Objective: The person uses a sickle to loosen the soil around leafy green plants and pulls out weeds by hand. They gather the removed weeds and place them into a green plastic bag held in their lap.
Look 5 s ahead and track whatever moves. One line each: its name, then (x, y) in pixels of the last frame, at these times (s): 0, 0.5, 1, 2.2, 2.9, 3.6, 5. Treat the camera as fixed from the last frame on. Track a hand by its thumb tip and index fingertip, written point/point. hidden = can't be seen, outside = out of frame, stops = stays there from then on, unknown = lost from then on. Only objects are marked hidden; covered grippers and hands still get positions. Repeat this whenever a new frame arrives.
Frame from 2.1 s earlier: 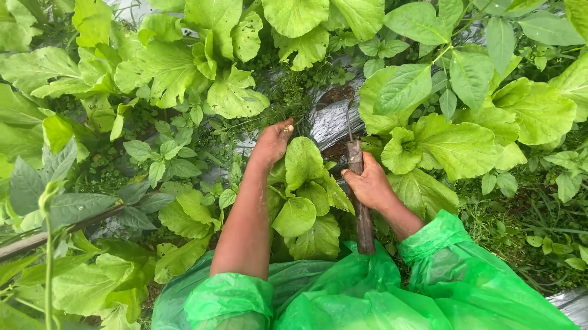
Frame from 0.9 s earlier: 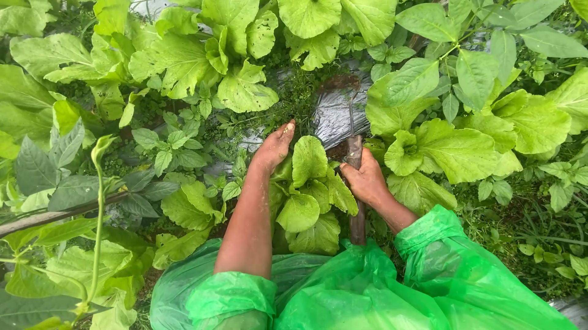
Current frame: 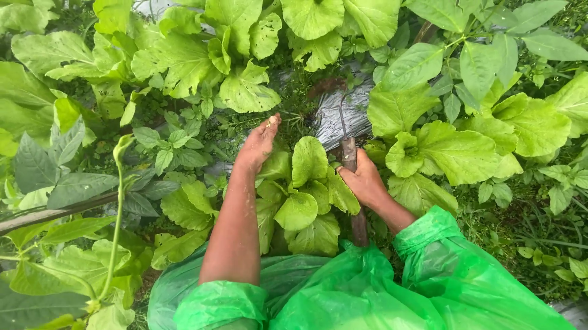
sickle with wooden handle: (348, 149) (385, 141) (271, 183) (208, 226) (210, 213) (223, 197) (199, 210)
thin-bladed grass weed: (283, 116) (242, 112) (233, 195) (342, 207) hidden hidden hidden
left hand: (275, 123)/(278, 117) (240, 125)/(232, 106) (253, 203)/(247, 167) (208, 225)/(230, 220) (208, 205)/(229, 207) (223, 192)/(241, 195) (187, 196)/(210, 190)
right hand: (341, 173)/(344, 160) (373, 168)/(380, 148) (289, 213)/(289, 188) (355, 216)/(345, 200) (347, 128)/(343, 123) (314, 110)/(313, 101) (308, 103)/(315, 95)

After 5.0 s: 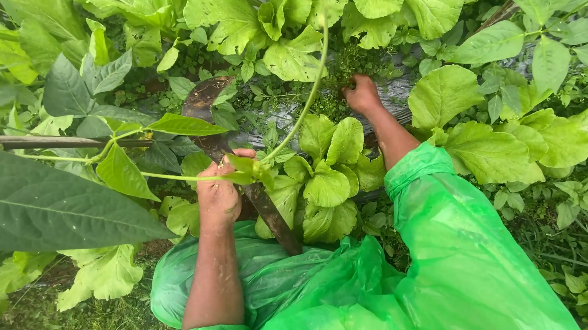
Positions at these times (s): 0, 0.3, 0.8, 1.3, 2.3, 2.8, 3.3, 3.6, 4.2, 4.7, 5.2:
sickle with wooden handle: (237, 171) (219, 171) (219, 173) (222, 173) (224, 169) (221, 169) (223, 172) (226, 169) stops
bushy clump of small-leaved weeds: (351, 70) (355, 68) (345, 65) (342, 59) (343, 58) (343, 59) (340, 56) (342, 57) (345, 55) stops
left hand: (229, 152)/(250, 152) (211, 153)/(229, 153) (208, 151)/(228, 153) (209, 151)/(228, 152) (212, 148)/(232, 149) stops
right hand: (338, 93)/(345, 86) (333, 79)/(340, 79) (334, 83)/(345, 83) (327, 85)/(340, 72) (329, 82)/(333, 78) (334, 75)/(340, 80) (315, 84)/(326, 71) (327, 68)/(326, 67) (330, 76)/(340, 73) (329, 84)/(329, 77) (336, 69)/(350, 70)

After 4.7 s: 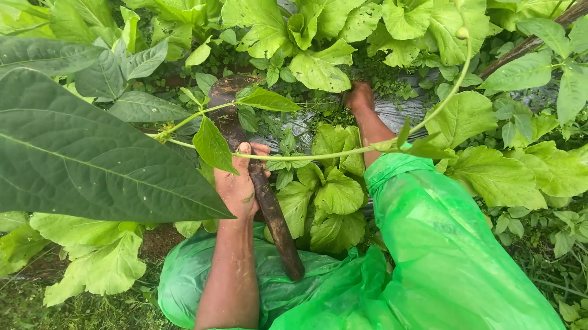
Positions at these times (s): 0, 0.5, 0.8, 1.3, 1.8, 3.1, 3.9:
right hand: (345, 98)/(345, 92) (355, 85)/(367, 87) (366, 88)/(377, 85) (365, 95)/(372, 91) (360, 96)/(372, 87) (364, 97)/(367, 95) (367, 96)/(375, 90)

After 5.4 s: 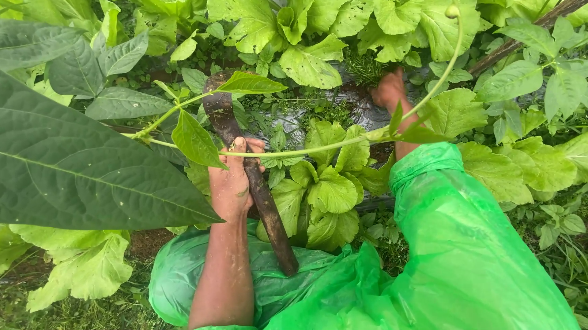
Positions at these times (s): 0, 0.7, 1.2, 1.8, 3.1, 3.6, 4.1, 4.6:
sickle with wooden handle: (249, 161) (251, 159) (250, 160) (252, 161) (251, 176) (248, 181) (240, 188) (240, 178)
bushy clump of small-leaved weeds: (367, 69) (359, 74) (373, 68) (396, 55) (406, 230) hidden hidden hidden
left hand: (239, 136)/(256, 143) (242, 135)/(258, 145) (243, 137)/(259, 144) (244, 140)/(258, 146) (243, 146)/(258, 159) (237, 153)/(255, 165) (228, 158)/(244, 169) (229, 149)/(246, 161)
right hand: (370, 96)/(379, 96) (368, 93)/(376, 89) (368, 84)/(385, 83) (397, 61)/(424, 54) (425, 251)/(418, 226) (408, 258)/(404, 252) (394, 112)/(393, 104) (383, 101)/(385, 86)

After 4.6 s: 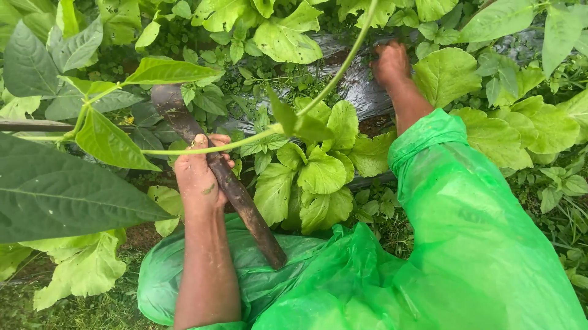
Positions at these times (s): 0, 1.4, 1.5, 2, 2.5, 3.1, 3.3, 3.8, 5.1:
sickle with wooden handle: (217, 163) (219, 157) (220, 158) (224, 163) (224, 163) (238, 194) (233, 174) (232, 190) (220, 167)
small handful of weed sprigs: (384, 46) (379, 35) (372, 41) (367, 50) (327, 61) (322, 67) (324, 70) (312, 89) hidden
left hand: (200, 134)/(221, 144) (203, 135)/(215, 137) (207, 138)/(216, 139) (202, 140)/(218, 138) (216, 137)/(227, 142) (208, 141)/(219, 146) (208, 140)/(219, 144) (205, 136)/(215, 141) (201, 137)/(221, 145)
right hand: (370, 68)/(372, 52) (381, 49)/(380, 44) (379, 54)/(370, 48) (373, 62)/(366, 63) (330, 64)/(326, 62) (326, 74)/(331, 69) (327, 71)/(327, 64) (324, 99)/(309, 98) (422, 244)/(406, 232)

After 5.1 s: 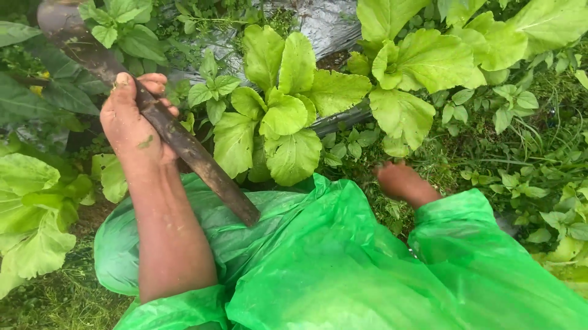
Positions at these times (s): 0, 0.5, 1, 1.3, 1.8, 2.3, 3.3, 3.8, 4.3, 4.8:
sickle with wooden handle: (156, 112) (151, 122) (166, 121) (184, 122) (182, 118) (185, 117) (182, 115) (177, 116) (178, 119) (184, 127)
left hand: (124, 75)/(152, 86) (120, 88)/(152, 99) (138, 95)/(158, 102) (159, 92)/(175, 96) (155, 89)/(170, 94) (154, 87)/(173, 94) (155, 86)/(172, 93) (149, 82)/(167, 91) (150, 86)/(168, 93) (154, 85)/(171, 92)
right hand: (388, 179)/(373, 172) (232, 54)/(221, 54) (266, 67)/(269, 68) (296, 73)/(295, 74) (271, 77)/(282, 58) (276, 62)/(275, 45) (281, 45)/(273, 36) (263, 71)/(255, 51) (273, 46)/(271, 39) (284, 55)/(280, 31)

